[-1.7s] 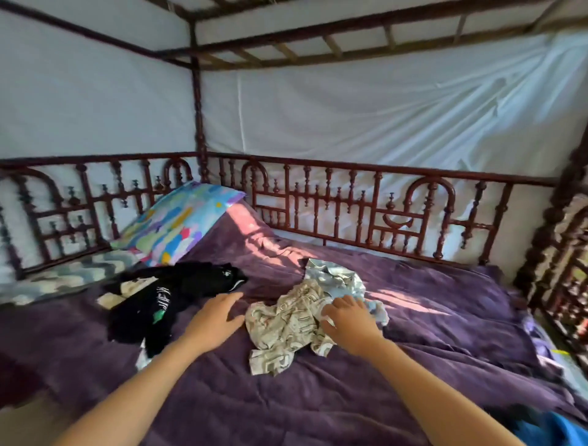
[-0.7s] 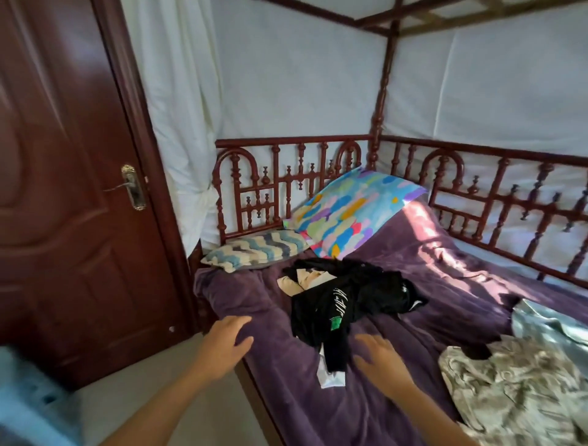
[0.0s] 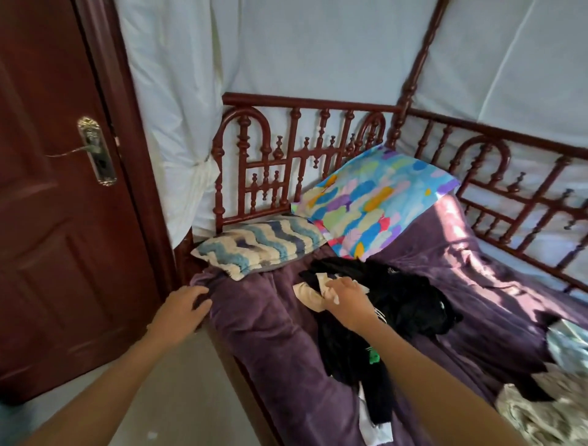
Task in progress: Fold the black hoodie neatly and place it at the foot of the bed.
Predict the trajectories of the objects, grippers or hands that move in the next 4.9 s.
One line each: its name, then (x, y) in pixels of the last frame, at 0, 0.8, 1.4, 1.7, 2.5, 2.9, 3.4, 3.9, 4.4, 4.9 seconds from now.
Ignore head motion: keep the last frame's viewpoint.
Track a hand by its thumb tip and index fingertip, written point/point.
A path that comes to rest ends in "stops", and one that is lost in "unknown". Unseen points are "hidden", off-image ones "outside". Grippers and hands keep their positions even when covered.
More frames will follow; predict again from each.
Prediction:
black printed hoodie: (381, 313) (381, 313) (373, 304) (379, 304) (416, 305) (503, 416) outside outside outside (438, 442)
left hand: (208, 300)/(206, 289) (302, 278)/(303, 272) (329, 290)/(330, 291) (329, 289)/(331, 290) (372, 312)/(373, 312) (435, 393)/(437, 393) (403, 416)/(401, 412) (343, 370)/(340, 367) (344, 382)/(352, 364) (331, 371)/(335, 367)
right hand: (325, 296)/(325, 280) (396, 327)/(402, 321) (357, 310)/(375, 319) (363, 296)/(376, 311) (463, 329)/(456, 324) outside outside outside/(414, 445) (466, 429)/(479, 423) (472, 435)/(488, 425)

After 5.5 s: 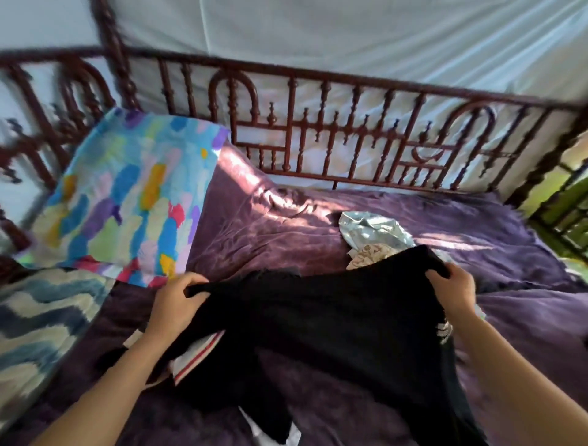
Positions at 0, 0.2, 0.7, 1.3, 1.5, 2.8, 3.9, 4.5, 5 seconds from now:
black printed hoodie: (354, 326) (353, 278) (335, 161) (309, 201) (325, 195) (294, 421) (314, 388) (318, 392) (319, 386)
left hand: (204, 296)/(206, 286) (188, 197)/(183, 179) outside outside outside (240, 399)/(238, 393) (283, 388)/(282, 378) (304, 356)/(297, 351) (294, 348)/(291, 346)
right hand: (430, 270)/(429, 269) (488, 196)/(487, 195) outside (581, 49)/(572, 44) outside (375, 389)/(377, 390) (332, 326)/(330, 298) (345, 330)/(332, 309) (370, 308)/(366, 299)

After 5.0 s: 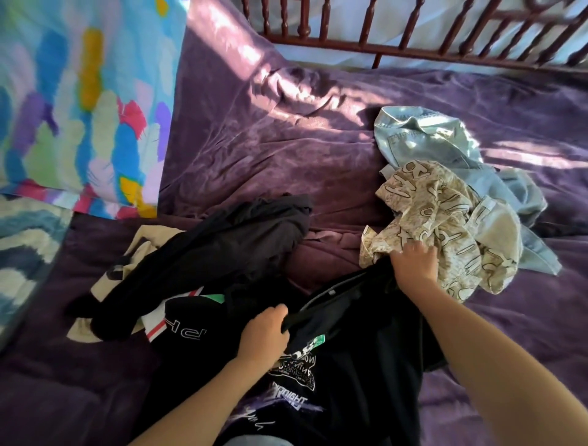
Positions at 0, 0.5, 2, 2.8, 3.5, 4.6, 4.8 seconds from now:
black printed hoodie: (317, 368) (324, 336) (231, 422) (262, 319) (253, 308) (250, 341) (242, 370)
left hand: (288, 321)/(283, 320) (200, 186)/(221, 145) outside (199, 346)/(167, 311) (155, 388)/(152, 371) outside/(117, 393) outside/(106, 415)
right hand: (400, 265)/(396, 250) (532, 200)/(539, 198) outside (354, 382)/(365, 360) (384, 421)/(381, 407) outside/(412, 438) outside

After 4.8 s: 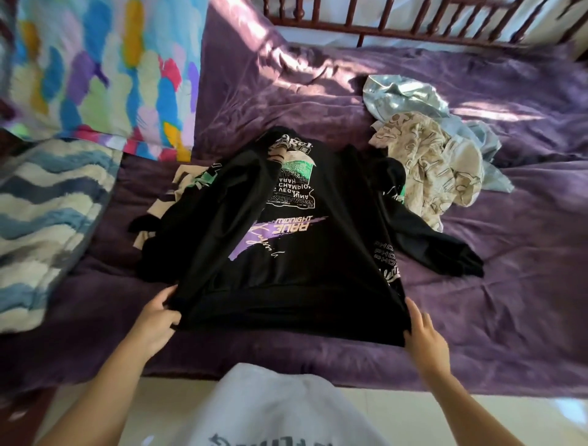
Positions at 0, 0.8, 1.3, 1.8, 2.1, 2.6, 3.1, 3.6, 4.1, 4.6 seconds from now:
black printed hoodie: (289, 239) (287, 252) (282, 268) (297, 263) (308, 253) (310, 252) (331, 250) (374, 240) (347, 246) (311, 245)
left hand: (179, 324)/(184, 285) (184, 375)/(194, 337) (150, 355)/(149, 355) (263, 292)/(260, 295) (314, 283)/(317, 279) (324, 266)/(324, 263) (346, 272)/(347, 270) (474, 220)/(434, 192) (394, 173)/(357, 166) (275, 239)/(259, 233)
right hand: (409, 334)/(409, 302) (409, 417)/(391, 375) (406, 417)/(398, 413) (422, 307)/(423, 302) (467, 278)/(475, 268) (484, 259)/(482, 259) (572, 258)/(571, 246) (477, 180)/(475, 174) (423, 212)/(418, 202) (363, 258)/(362, 230)

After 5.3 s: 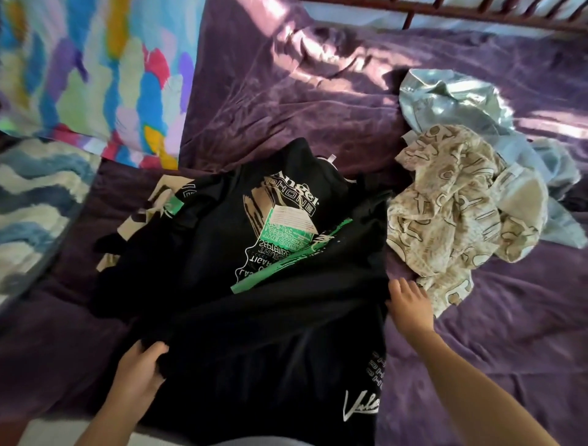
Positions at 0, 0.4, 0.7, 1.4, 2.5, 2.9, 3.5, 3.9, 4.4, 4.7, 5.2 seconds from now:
black printed hoodie: (266, 303) (266, 304) (265, 300) (252, 290) (257, 309) (266, 302) (269, 289) (265, 293) (262, 306) (261, 306) (267, 288)
left hand: (171, 347)/(176, 332) (191, 348)/(185, 332) (194, 354)/(195, 338) (98, 307)/(116, 316) (262, 352)/(274, 324) (202, 288)/(198, 269) (213, 249)/(211, 232) (220, 252)/(214, 222) (189, 245)/(187, 219) (219, 266)/(239, 245) (243, 217)/(249, 216)
right hand: (395, 320)/(395, 297) (380, 274)/(378, 259) (366, 234)/(350, 214) (256, 335)/(252, 298) (376, 329)/(353, 329) (327, 347)/(353, 339) (329, 339)/(358, 328) (324, 331)/(325, 329) (370, 382)/(400, 372) (311, 368)/(316, 332) (362, 316)/(360, 321)

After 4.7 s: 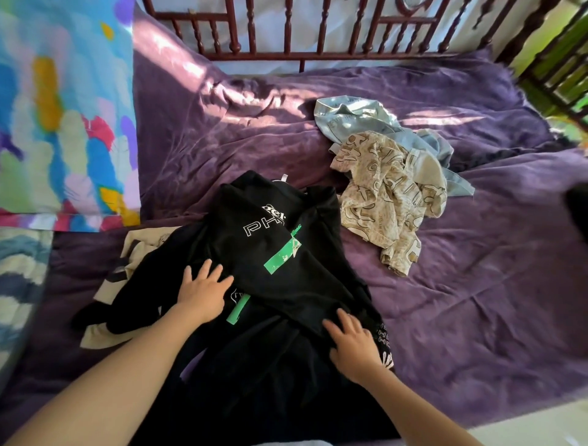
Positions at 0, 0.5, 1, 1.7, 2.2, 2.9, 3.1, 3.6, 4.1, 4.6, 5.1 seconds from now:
black printed hoodie: (271, 313) (273, 293) (269, 259) (279, 246) (277, 312) (274, 301) (276, 320) (276, 376) (276, 383) stops
left hand: (220, 292)/(232, 268) (232, 238)/(235, 237) (231, 185)/(217, 182) (199, 174)/(211, 161) (198, 288)/(208, 276) (215, 238)/(220, 222) (183, 286)/(198, 256) outside/(183, 413) (136, 437)/(156, 408) (256, 411)/(253, 376) outside/(272, 429)
right hand: (331, 349)/(323, 319) (355, 290)/(355, 296) (314, 193)/(326, 176) (372, 195)/(372, 190) (357, 300)/(349, 283) (335, 251)/(332, 244) (359, 293)/(350, 265) (390, 429)/(354, 377) (386, 392)/(379, 385) (326, 417)/(323, 401) (382, 374)/(399, 375)

